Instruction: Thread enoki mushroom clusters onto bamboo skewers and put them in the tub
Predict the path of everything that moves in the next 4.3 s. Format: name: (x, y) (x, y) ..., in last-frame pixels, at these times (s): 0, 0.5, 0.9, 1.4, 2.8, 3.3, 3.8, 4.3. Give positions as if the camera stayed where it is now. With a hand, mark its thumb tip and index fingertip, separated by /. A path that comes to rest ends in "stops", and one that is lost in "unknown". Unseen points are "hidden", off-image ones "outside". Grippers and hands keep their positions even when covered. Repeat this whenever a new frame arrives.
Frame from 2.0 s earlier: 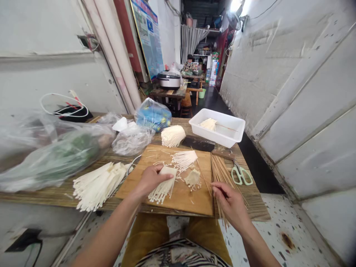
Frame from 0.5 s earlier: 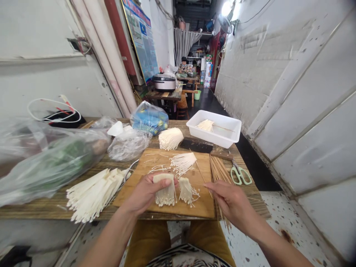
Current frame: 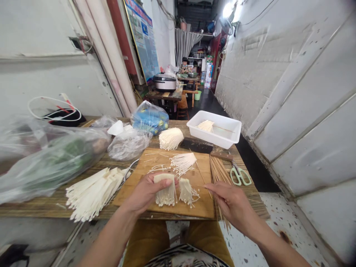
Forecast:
enoki mushroom cluster: (166, 190) (167, 190) (168, 189) (169, 191) (177, 189) (176, 189) (177, 196) (177, 199)
small enoki mushroom cluster: (186, 191) (187, 192) (187, 194) (187, 194) (193, 192) (191, 193) (191, 197) (190, 198)
left hand: (174, 181)/(176, 181) (175, 183)/(179, 182) (178, 184)/(180, 183) (179, 186)/(181, 186) (180, 187)/(184, 173) (178, 183)/(181, 179) (180, 188)/(184, 183) (180, 188)/(184, 184)

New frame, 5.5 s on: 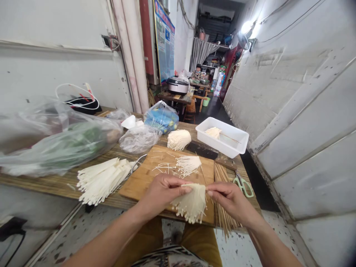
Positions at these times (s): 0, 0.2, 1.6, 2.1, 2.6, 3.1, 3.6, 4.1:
enoki mushroom cluster: (185, 200) (184, 196) (224, 119) (211, 131) stops
small enoki mushroom cluster: (197, 202) (197, 198) (228, 123) (216, 133) stops
bamboo skewer: (209, 190) (209, 186) (238, 125) (227, 134) stops
right hand: (208, 191)/(202, 192) (210, 189)/(204, 188) (238, 127)/(239, 126) (224, 132)/(226, 131) (231, 149)/(233, 147) (227, 199)/(230, 195) (229, 196)/(232, 192) (227, 190)/(230, 192)

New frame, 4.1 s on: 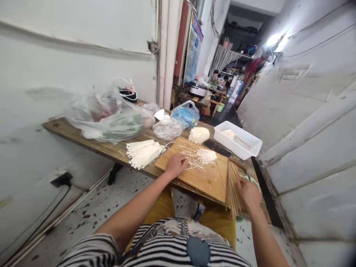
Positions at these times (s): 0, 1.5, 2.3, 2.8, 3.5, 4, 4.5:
bamboo skewer: hidden hidden hidden (204, 173) (204, 177) (211, 178) (209, 177)
enoki mushroom cluster: hidden hidden hidden (146, 140) (163, 126) (187, 161) (187, 160)
right hand: (237, 181)/(239, 183) (235, 175)/(238, 175) unknown

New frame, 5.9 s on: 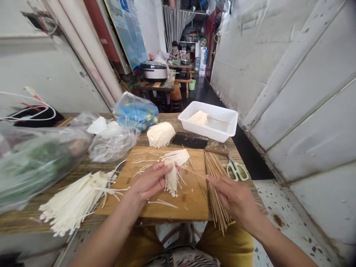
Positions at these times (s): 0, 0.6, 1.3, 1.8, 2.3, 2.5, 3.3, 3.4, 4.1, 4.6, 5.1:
bamboo skewer: (199, 174) (199, 178) (200, 178) (199, 181) (198, 181) (198, 182) (205, 183) (204, 185) (201, 185) (192, 189) (184, 187)
small enoki mushroom cluster: (172, 179) (170, 180) (171, 180) (175, 184) (174, 180) (176, 183) (185, 186) (186, 184) (183, 180) (175, 188) (169, 190)
left hand: (174, 167)/(176, 165) (173, 168)/(174, 168) (177, 169)/(179, 171) (182, 177)/(183, 176) (173, 175)/(177, 175) (177, 179)/(177, 185) (146, 179)/(146, 176) (145, 182)/(143, 179) (160, 180)/(156, 174) (151, 179)/(154, 178) (150, 180)/(154, 177)
right hand: (219, 186)/(206, 178) (221, 188)/(207, 181) (223, 187)/(208, 180) (218, 188)/(202, 184) (214, 187)/(202, 183) (212, 188)/(199, 186) (214, 190)/(207, 187) (214, 191)/(207, 188) (208, 191)/(202, 189) (204, 196)/(195, 193) (199, 194)/(186, 193)

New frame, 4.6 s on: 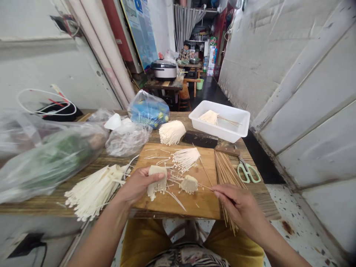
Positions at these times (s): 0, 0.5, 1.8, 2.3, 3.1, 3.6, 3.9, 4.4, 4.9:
bamboo skewer: (206, 187) (198, 184) (203, 187) (207, 185) (206, 186) (203, 185) (202, 176) (195, 171) (169, 190)
enoki mushroom cluster: (157, 182) (159, 184) (169, 189) (173, 186) (173, 194) (171, 195) (173, 175) (177, 157) (154, 170)
small enoki mushroom cluster: (189, 185) (184, 187) (187, 191) (190, 189) (190, 194) (189, 194) (187, 177) (185, 163) (163, 172)
left hand: (166, 175)/(167, 174) (166, 176)/(168, 173) (179, 184)/(182, 180) (175, 178)/(179, 171) (178, 184)/(182, 179) (181, 185)/(186, 179) (171, 172)/(170, 152) (159, 166)/(163, 159) (155, 174)/(155, 163)
right hand: (218, 194)/(209, 191) (214, 192)/(200, 190) (217, 194)/(204, 191) (217, 188)/(210, 193) (216, 188)/(208, 189) (210, 188)/(203, 191) (208, 181)/(202, 182) (196, 175)/(190, 173) (174, 196)/(164, 192)

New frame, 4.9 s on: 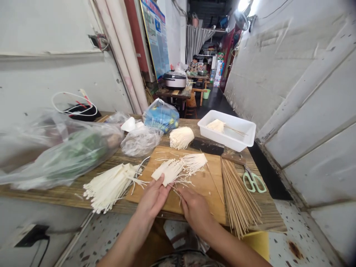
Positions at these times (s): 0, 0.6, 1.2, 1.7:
bamboo skewer: (178, 191) (178, 189) (197, 178) (200, 180)
enoki mushroom cluster: (167, 170) (168, 167) (169, 176) (177, 181)
small enoki mushroom cluster: (173, 174) (174, 171) (180, 179) (188, 184)
left hand: (166, 175)/(166, 165) (165, 171)/(167, 163) (178, 171)/(181, 164) (187, 174)/(191, 172)
right hand: (183, 197)/(173, 192) (183, 194)/(173, 189) (202, 180)/(198, 186) (205, 182)/(200, 185)

